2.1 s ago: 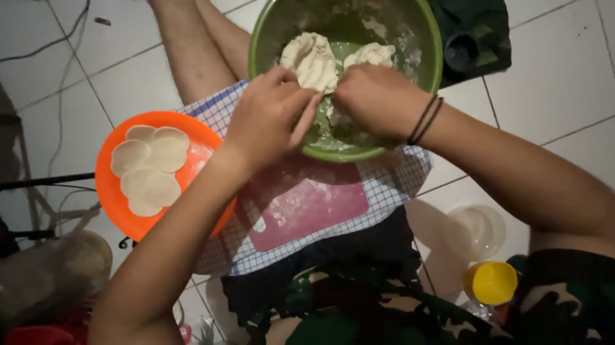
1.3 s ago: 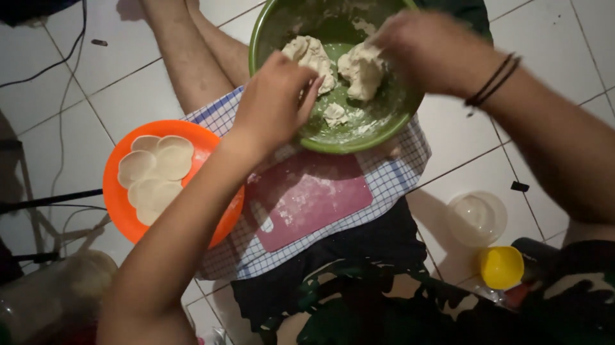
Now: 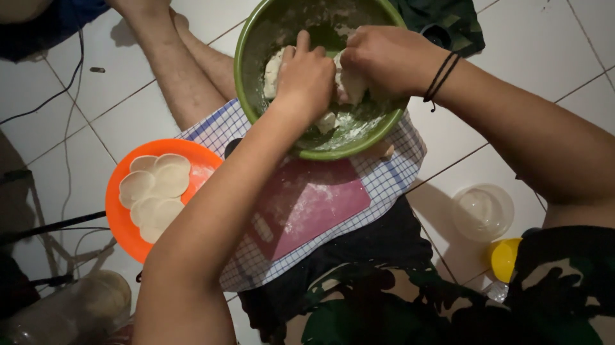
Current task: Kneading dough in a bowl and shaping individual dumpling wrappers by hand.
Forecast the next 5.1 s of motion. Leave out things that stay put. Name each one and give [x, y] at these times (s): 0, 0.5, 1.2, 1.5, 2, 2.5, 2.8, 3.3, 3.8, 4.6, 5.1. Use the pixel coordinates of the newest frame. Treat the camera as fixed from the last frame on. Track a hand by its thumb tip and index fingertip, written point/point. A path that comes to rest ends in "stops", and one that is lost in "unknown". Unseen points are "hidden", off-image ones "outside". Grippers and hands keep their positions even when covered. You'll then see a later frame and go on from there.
left hand: [338, 90]/[321, 79] [336, 93]/[321, 76] [333, 89]/[318, 78] [334, 90]/[319, 77] [331, 88]/[316, 74] [326, 86]/[314, 76] [331, 92]/[315, 75] [274, 86]/[277, 69] [298, 77]/[282, 37] [264, 62]/[270, 45] [279, 56]/[281, 43]
right hand: [370, 86]/[356, 71] [353, 60]/[343, 53] [350, 74]/[344, 65] [350, 66]/[339, 57] [348, 75]/[347, 62] [348, 75]/[344, 73] [359, 78]/[335, 55] [314, 44]/[313, 47] [307, 48]/[301, 44] [308, 76]/[296, 62] [297, 110]/[298, 104]

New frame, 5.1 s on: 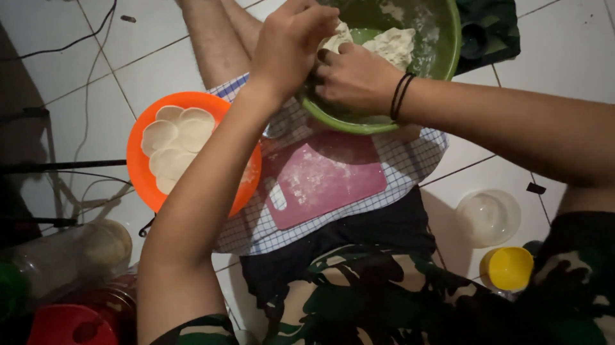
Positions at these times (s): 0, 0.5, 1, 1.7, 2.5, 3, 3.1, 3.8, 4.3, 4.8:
small piece of dough: hidden hidden hidden [341, 31] [339, 33] [335, 37] [338, 30] [333, 87] [301, 122] [286, 138]
left hand: [330, 28]/[335, 15] [326, 36]/[335, 23] [324, 39]/[334, 25] [319, 47]/[333, 20] [331, 51]/[331, 22] [340, 57]/[334, 9] [330, 45]/[334, 4] [341, 103]/[332, 65] [299, 132]/[294, 123] [293, 143]/[280, 122]
right hand: [332, 90]/[334, 85] [348, 89]/[337, 81] [337, 69]/[338, 61] [346, 40]/[341, 34] [336, 43]/[330, 34] [338, 41]/[331, 31] [338, 44]/[331, 29] [336, 116]/[319, 48] [305, 139]/[297, 109] [295, 149]/[283, 128]

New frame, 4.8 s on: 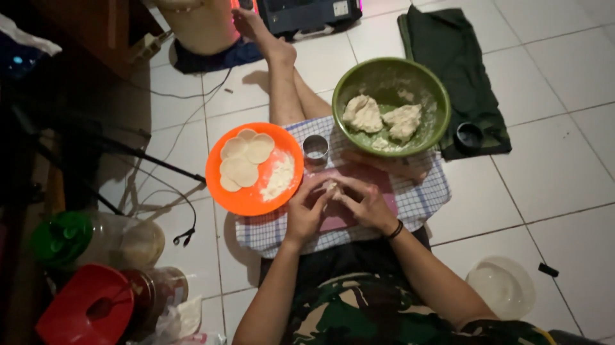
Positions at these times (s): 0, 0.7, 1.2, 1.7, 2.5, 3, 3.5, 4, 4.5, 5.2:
small piece of dough: [332, 188] [326, 192] [337, 194] [331, 189] [322, 178] [327, 200] [329, 188] stops
left hand: [336, 193]/[330, 175] [333, 197]/[330, 179] [331, 194]/[334, 190] [324, 190]/[320, 180] [322, 184]/[319, 162] [326, 185]/[330, 174] [321, 186]/[326, 178] [320, 185]/[320, 170] [325, 185]/[326, 170] [326, 188]/[326, 176]
right hand: [336, 200]/[331, 180] [334, 199]/[327, 189] [330, 208]/[323, 178] [325, 202]/[326, 171] [321, 196]/[317, 178] [325, 198]/[320, 184] [329, 192]/[332, 174] [325, 194]/[329, 166] [327, 187]/[323, 174] [331, 186]/[334, 172]

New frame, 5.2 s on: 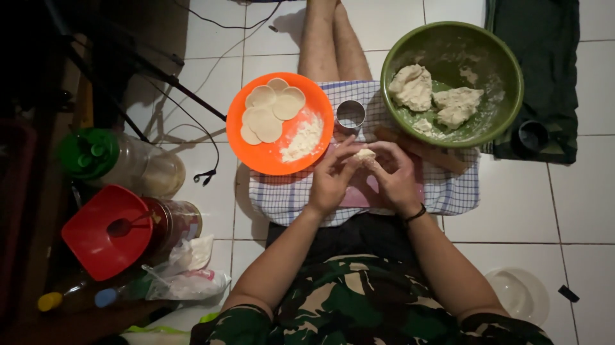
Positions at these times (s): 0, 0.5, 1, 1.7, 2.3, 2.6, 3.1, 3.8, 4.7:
small piece of dough: [364, 155] [358, 153] [355, 156] [355, 158] [359, 160] [350, 163] stops
left hand: [360, 160]/[363, 147] [350, 153]/[354, 137] [353, 154]/[357, 139] [356, 158]/[359, 136] [355, 157]/[363, 149] [351, 155]/[355, 145] [351, 159]/[358, 148] [343, 154]/[353, 139] [348, 156]/[348, 144]
right hand: [363, 159]/[370, 145] [351, 164]/[360, 141] [358, 165]/[362, 146] [356, 164]/[357, 149] [357, 167]/[365, 137] [346, 176]/[358, 137] [352, 174]/[360, 138] [357, 170]/[368, 132] [362, 164]/[370, 133]

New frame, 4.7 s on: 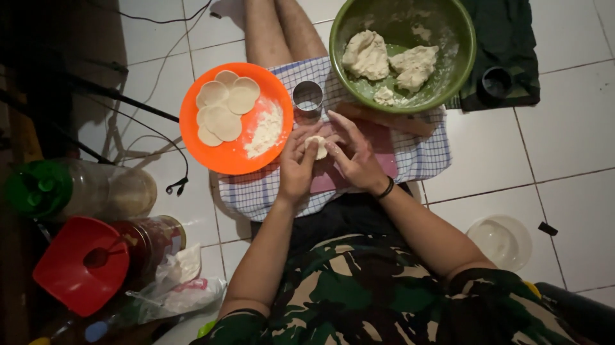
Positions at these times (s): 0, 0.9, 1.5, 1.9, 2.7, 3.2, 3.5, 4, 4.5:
left hand: [312, 140]/[309, 127] [319, 143]/[328, 124] [299, 141]/[325, 129] [314, 146]/[326, 123] [321, 145]/[326, 122] [326, 147]/[330, 127] [325, 146]/[325, 134] [317, 144]/[329, 131] [322, 148]/[327, 131]
right hand: [327, 145]/[329, 111] [326, 153]/[324, 114] [316, 157]/[322, 114] [322, 156]/[329, 114] [330, 144]/[332, 113] [327, 155]/[332, 115] [321, 161]/[321, 120] [319, 160]/[323, 116] [325, 155]/[326, 116]

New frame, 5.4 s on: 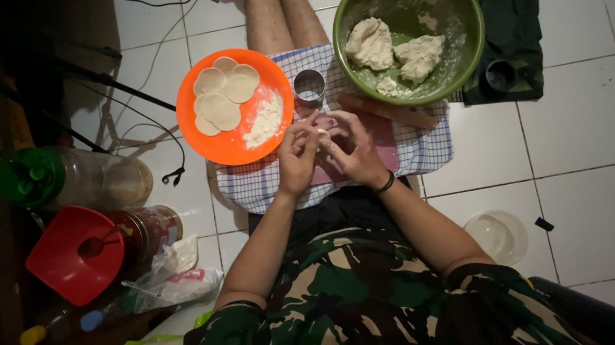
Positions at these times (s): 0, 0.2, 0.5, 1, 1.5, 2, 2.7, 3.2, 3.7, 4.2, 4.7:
left hand: [317, 133]/[316, 126] [317, 135]/[314, 118] [317, 136]/[321, 121] [316, 132]/[319, 125] [316, 135]/[325, 122] [323, 138]/[321, 119] [308, 129]/[315, 119] [303, 129]/[310, 115] [312, 134]/[319, 120] [313, 132]/[316, 115] [304, 130]/[306, 121]
right hand: [323, 140]/[330, 109] [310, 151]/[317, 108] [320, 144]/[325, 104] [317, 151]/[320, 112] [328, 138]/[333, 107] [323, 141]/[323, 130] [328, 133]/[332, 121] [324, 138]/[331, 111] [315, 146]/[319, 112] [322, 141]/[330, 105] [321, 140]/[332, 103]

